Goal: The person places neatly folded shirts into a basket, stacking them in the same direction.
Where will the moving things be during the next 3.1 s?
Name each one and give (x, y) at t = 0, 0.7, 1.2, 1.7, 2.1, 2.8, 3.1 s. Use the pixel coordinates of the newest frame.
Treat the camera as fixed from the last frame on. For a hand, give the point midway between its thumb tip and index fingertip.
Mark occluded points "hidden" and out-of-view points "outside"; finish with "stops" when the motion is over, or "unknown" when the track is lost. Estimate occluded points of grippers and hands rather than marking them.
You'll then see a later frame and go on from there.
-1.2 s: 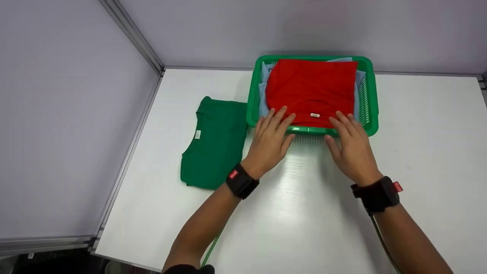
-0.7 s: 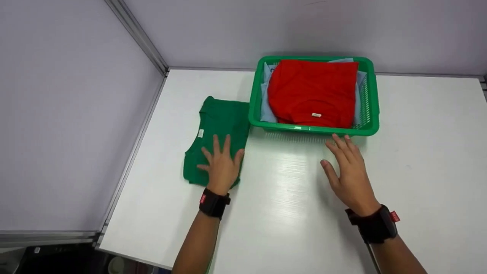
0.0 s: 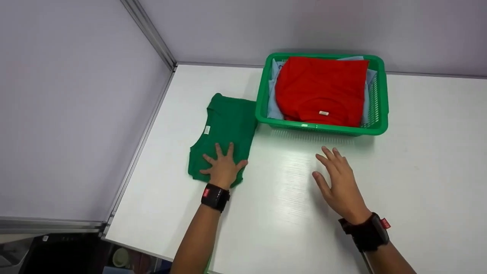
folded green shirt: (226, 139) (224, 153) (225, 163) (226, 169) (225, 169) (224, 170) hidden
left hand: (240, 150) (235, 170) (231, 183) (229, 192) (224, 185) (218, 184) unknown
right hand: (314, 163) (299, 173) (278, 177) (250, 170) (242, 162) (238, 163) unknown

